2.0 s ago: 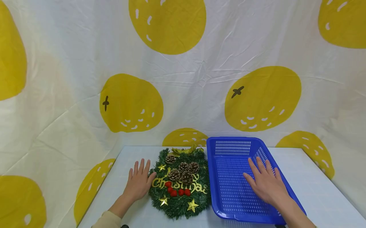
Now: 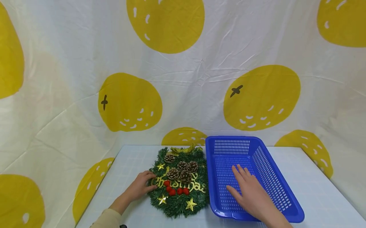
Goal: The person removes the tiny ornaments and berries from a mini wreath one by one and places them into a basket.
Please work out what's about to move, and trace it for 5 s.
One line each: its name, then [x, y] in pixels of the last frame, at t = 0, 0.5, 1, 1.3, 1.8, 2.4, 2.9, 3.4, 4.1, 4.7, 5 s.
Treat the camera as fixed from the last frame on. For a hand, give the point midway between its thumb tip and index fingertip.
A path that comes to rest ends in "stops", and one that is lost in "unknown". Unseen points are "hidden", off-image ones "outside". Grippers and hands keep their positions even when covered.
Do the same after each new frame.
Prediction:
small red berry ball: [186, 191] [186, 191] [186, 191] [186, 191] [186, 191] [185, 190] [185, 190] [185, 190] [195, 158] [213, 144] [216, 151]
right hand: [229, 178] [195, 191] [181, 200] [183, 196] [184, 192] [184, 195] [186, 194] [183, 192] [193, 160] [213, 145] [215, 152]

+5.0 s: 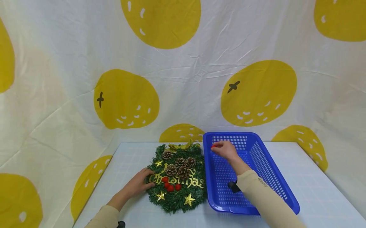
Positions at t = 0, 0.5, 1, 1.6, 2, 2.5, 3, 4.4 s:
small red berry ball: [213, 147] [216, 150] [220, 152] [220, 176] stops
right hand: [213, 148] [217, 152] [220, 154] [222, 156] [218, 154] [206, 147] [182, 158] [181, 171]

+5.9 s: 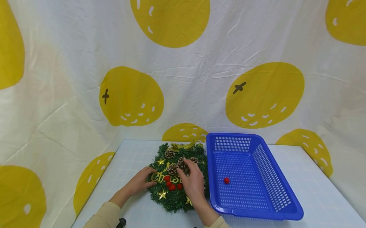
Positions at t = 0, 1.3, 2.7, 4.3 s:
brown pine cone: [184, 167] [208, 129] [221, 146] [218, 160]
right hand: [179, 165] [205, 126] [219, 146] [211, 143]

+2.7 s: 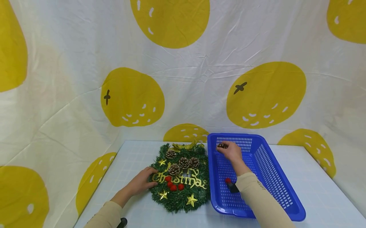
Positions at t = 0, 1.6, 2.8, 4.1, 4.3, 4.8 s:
brown pine cone: [222, 146] [219, 160] stops
right hand: [220, 147] [212, 143] [180, 158] [178, 179] [178, 181] [177, 186]

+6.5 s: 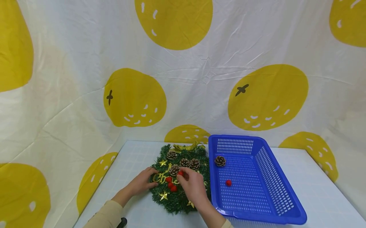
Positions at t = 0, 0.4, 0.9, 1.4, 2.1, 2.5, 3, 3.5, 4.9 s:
small red berry ball: [180, 174] [183, 161] [201, 139] [217, 135] [224, 148] [225, 151] hidden hidden [225, 155]
right hand: [177, 174] [180, 161] [198, 139] [215, 134] [223, 150] [223, 154] [223, 152] [216, 146] [184, 156]

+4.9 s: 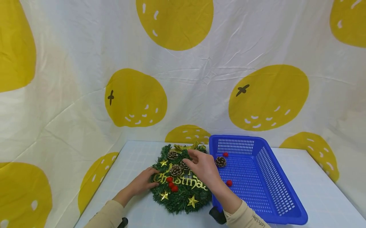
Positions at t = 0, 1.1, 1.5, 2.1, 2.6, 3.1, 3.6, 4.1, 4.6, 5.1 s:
small red berry ball: [174, 189] [174, 189] [174, 189] [174, 187] [174, 188] [174, 188] [174, 179] [181, 160] [205, 142] [221, 143]
right hand: [184, 156] [172, 173] [172, 180] [170, 187] [171, 193] [172, 194] [170, 182] [177, 160] [201, 141] [218, 145]

